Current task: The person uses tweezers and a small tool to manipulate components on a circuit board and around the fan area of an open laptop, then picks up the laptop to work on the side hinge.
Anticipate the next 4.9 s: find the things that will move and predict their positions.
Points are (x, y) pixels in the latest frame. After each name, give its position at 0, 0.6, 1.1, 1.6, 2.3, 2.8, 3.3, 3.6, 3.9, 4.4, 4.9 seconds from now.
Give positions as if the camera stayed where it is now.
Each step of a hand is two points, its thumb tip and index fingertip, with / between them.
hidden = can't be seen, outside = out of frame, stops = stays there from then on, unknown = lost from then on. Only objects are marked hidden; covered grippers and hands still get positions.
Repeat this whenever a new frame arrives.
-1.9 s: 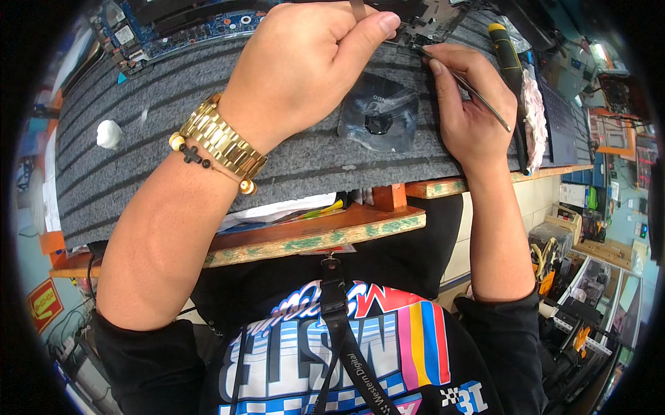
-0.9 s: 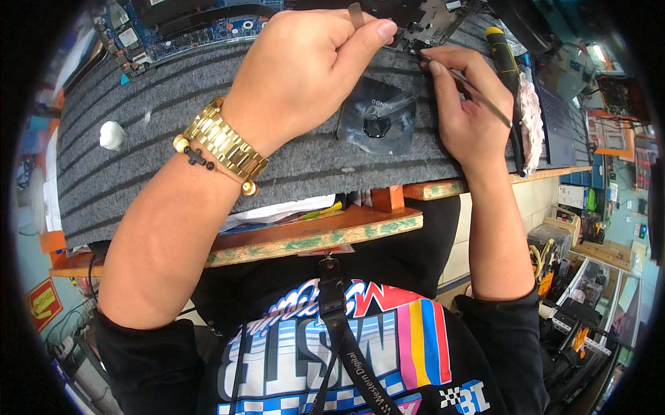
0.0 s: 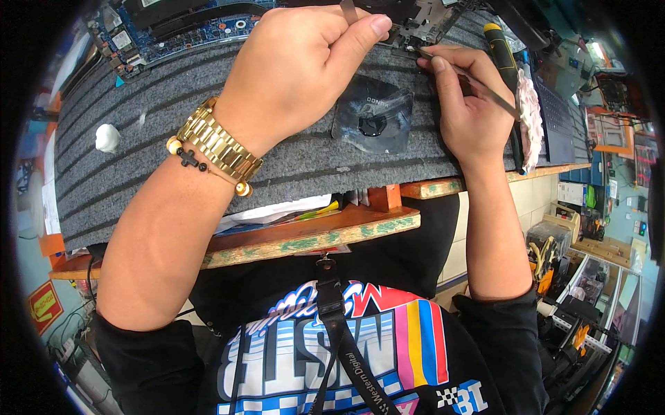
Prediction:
long metal tweezers with black smudges: (472, 83) (475, 82) (472, 84) (471, 85) (470, 86) (470, 84) (465, 88) (459, 89) (473, 86) (468, 85) (473, 85)

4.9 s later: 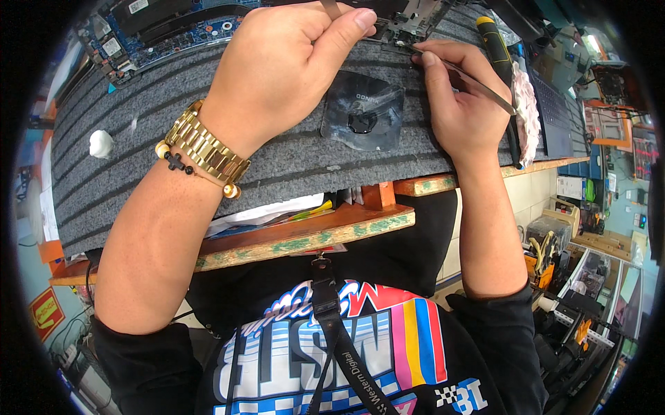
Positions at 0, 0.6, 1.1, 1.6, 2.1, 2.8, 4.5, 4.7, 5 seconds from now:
long metal tweezers with black smudges: (467, 78) (462, 77) (467, 78) (515, 87) (489, 91) (478, 55) (451, 54) stops
flat pointed silver tool: (332, 10) (333, 10) (331, 10) (329, 11) (313, 11) (315, 19) stops
right hand: (426, 56)/(425, 49) (427, 56)/(421, 43) (428, 55)/(426, 50) (516, 59)/(471, 56) (519, 64)/(492, 73) (460, 42)/(442, 40) (418, 49)/(406, 29) (416, 50)/(408, 27) (416, 48)/(403, 33)

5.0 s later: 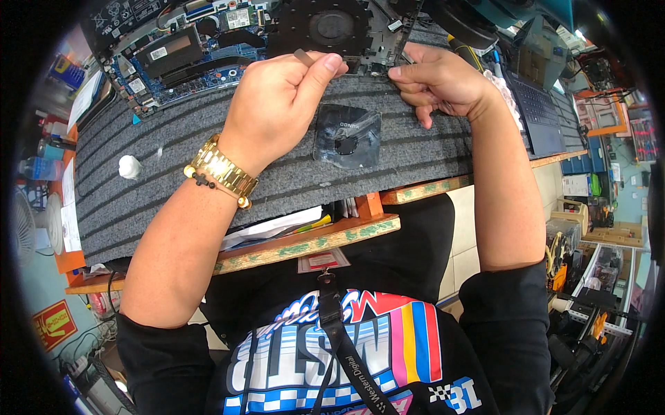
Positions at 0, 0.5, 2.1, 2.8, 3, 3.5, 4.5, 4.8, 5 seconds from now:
long metal tweezers with black smudges: (424, 75) (423, 72) (457, 141) (419, 160) (412, 156) (407, 156) (448, 148) (467, 105) (451, 104)
flat pointed silver tool: (304, 58) (305, 58) (268, 72) (226, 143) (218, 160) (204, 195) stops
left hand: (333, 63)/(335, 71) (332, 62)/(334, 71) (282, 72)/(299, 66) (200, 205)/(197, 176) (215, 198)/(203, 159) (163, 151)/(157, 138) (96, 158)/(93, 151) (85, 160)/(90, 151) (72, 158)/(74, 137)
right hand: (391, 75)/(382, 61) (401, 69)/(385, 64) (437, 118)/(436, 105) (386, 166)/(414, 120) (381, 164)/(407, 117) (375, 162)/(397, 119) (407, 150)/(432, 108) (430, 132)/(453, 93) (433, 119)/(448, 83)

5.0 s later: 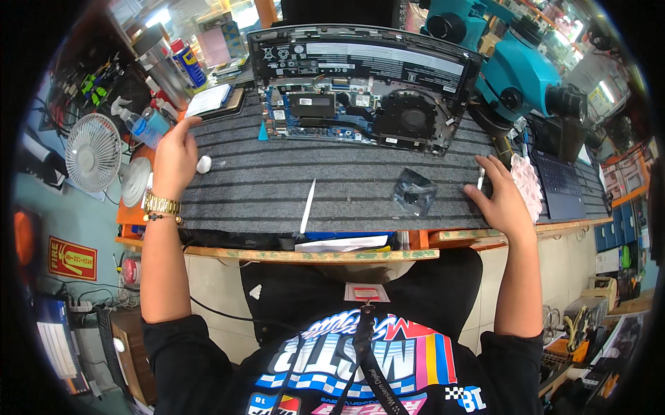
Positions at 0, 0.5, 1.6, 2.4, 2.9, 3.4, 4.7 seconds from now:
open Lenovo laptop: (361, 86) (360, 85) (283, 173) (284, 182) (283, 183) (275, 187) (244, 183)
long metal tweezers with black smudges: (482, 176) hidden (493, 201) (493, 201) (493, 201) (493, 201) (482, 166)
left hand: (192, 138)/(198, 123) (243, 86)/(262, 85) (133, 189)/(157, 172) (132, 188)/(164, 175) (127, 187)/(163, 175) (131, 322)/(150, 208) (310, 290)/(290, 222)
right hand: (471, 188)/(484, 162) (450, 136)/(461, 120) (427, 204)/(408, 155) (429, 196)/(406, 159) (431, 197)/(408, 160) (439, 215)/(408, 159) (484, 176)/(489, 156)

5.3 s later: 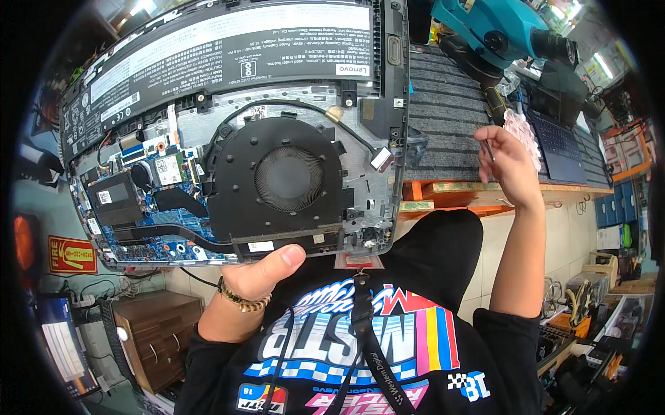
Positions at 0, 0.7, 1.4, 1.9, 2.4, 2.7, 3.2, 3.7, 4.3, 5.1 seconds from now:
open Lenovo laptop: (216, 127) (208, 128) (200, 147) (198, 158) hidden hidden hidden hidden hidden hidden
long metal tweezers with black smudges: (488, 148) (515, 244) (482, 261) (487, 257) (471, 253) (465, 256) (455, 260) (447, 260) stops
left hand: (296, 251)/(272, 176) (306, 252)/(294, 183) (318, 273)/(322, 221) (321, 272)/(332, 229) unknown
right hand: (486, 149)/(477, 143) (521, 252)/(507, 227) (440, 265)/(469, 243) (456, 260)/(480, 241) (426, 249)/(452, 237) (418, 245)/(441, 241) (408, 241)/(425, 238) (408, 237)/(419, 238) stops

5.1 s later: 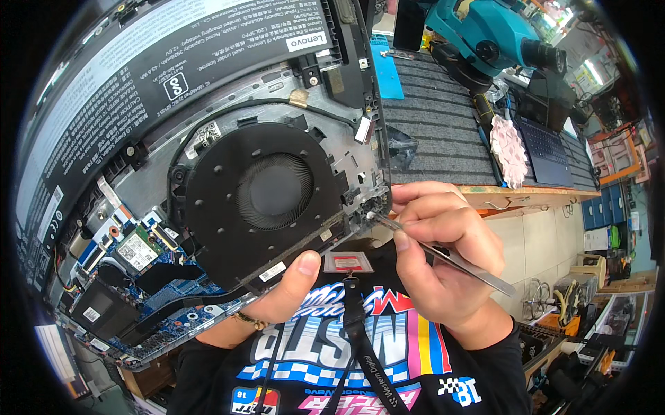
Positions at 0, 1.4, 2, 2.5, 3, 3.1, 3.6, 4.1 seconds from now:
long metal tweezers with black smudges: (444, 254) (443, 256) (457, 236) (446, 253) (451, 248) (457, 247) (451, 250) (459, 247)
right hand: (403, 233)/(414, 232) (403, 233)/(416, 232) (418, 228)/(431, 225) (403, 234)/(419, 227) (409, 228)/(424, 227) (414, 227)/(429, 226) stops

